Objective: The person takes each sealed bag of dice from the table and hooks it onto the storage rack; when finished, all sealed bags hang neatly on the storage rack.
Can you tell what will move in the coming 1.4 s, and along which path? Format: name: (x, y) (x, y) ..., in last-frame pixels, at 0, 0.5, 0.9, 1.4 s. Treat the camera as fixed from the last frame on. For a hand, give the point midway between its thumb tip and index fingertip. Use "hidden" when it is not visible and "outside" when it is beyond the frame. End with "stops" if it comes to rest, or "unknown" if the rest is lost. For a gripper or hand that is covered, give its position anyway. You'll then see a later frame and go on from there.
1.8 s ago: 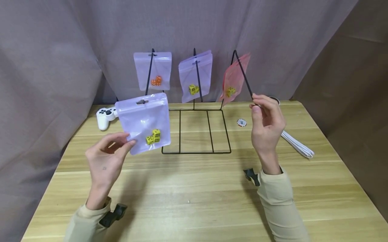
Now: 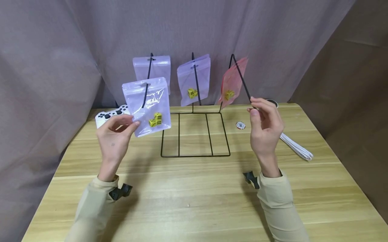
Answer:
purple sealed bag with yellow dice: (147, 107) (150, 101) (152, 94) hidden
left hand: (143, 119) (146, 113) (148, 105) unknown

